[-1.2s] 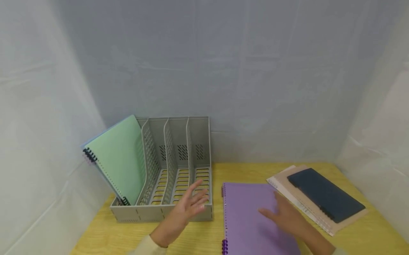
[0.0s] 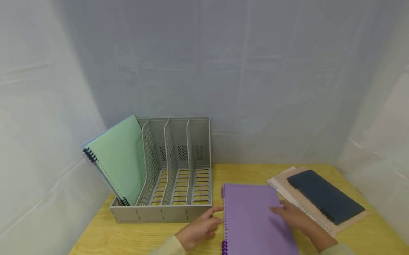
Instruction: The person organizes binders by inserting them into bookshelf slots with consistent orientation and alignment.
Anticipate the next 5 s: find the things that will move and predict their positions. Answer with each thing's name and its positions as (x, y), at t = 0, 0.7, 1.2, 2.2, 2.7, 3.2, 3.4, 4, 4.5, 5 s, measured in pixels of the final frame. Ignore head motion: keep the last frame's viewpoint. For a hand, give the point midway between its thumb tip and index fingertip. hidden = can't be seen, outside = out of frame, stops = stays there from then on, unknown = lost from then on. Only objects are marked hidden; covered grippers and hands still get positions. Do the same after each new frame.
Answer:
purple spiral binder: (257, 220) (257, 220) (257, 221) (258, 223) (256, 220) (253, 218) (252, 217) (248, 213) (241, 210) (234, 206)
left hand: (218, 211) (219, 210) (218, 212) (223, 218) (219, 214) (220, 213) (220, 213) (220, 211) (215, 213) (208, 211)
right hand: (268, 201) (270, 201) (271, 201) (275, 205) (274, 209) (273, 206) (272, 205) (270, 202) (265, 200) (259, 198)

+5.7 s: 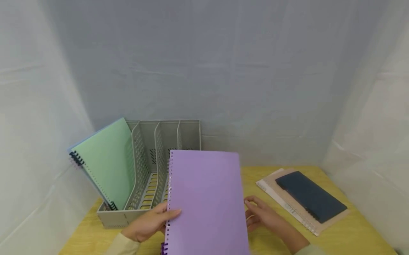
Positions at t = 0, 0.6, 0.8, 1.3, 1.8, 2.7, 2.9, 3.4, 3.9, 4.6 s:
purple spiral binder: (206, 200) (179, 192) (170, 186) (153, 180) (126, 160) (101, 152) (94, 152) (76, 146) (63, 144) (64, 142)
left hand: (179, 207) (153, 194) (144, 192) (128, 187) (113, 179) (99, 176) (96, 177) (85, 176) (74, 179) (76, 177)
right hand: (237, 200) (213, 199) (207, 198) (195, 203) (194, 200) stops

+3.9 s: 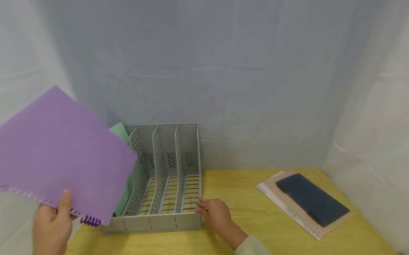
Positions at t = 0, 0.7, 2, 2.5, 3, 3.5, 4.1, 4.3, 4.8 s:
purple spiral binder: (58, 153) (59, 151) (108, 151) (111, 155) (111, 161) (111, 166) stops
left hand: (70, 188) (72, 185) (106, 177) (110, 177) (110, 180) (108, 186) (99, 180) (97, 179) (94, 182)

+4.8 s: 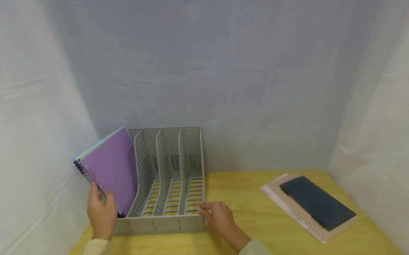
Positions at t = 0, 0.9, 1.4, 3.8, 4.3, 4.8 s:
navy blue spiral notebook: (317, 202) (317, 202) (317, 202) (317, 202) (307, 198) (307, 200)
left hand: (99, 183) (102, 185) (95, 185) (248, 190) (255, 193) (261, 198)
right hand: (194, 206) (194, 207) (195, 202) (292, 189) (299, 193) unknown

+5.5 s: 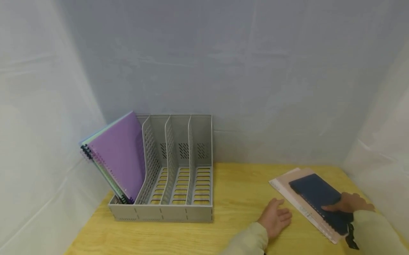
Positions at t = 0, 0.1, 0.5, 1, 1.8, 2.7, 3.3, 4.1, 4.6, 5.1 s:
navy blue spiral notebook: (324, 200) (322, 201) (320, 203) (314, 205) (304, 208) (297, 204) (281, 200) (259, 197) (244, 201) (237, 202)
left hand: (272, 199) (272, 200) (274, 201) (279, 202) (287, 212) (274, 206) (257, 203) (233, 203) (214, 203) (209, 208)

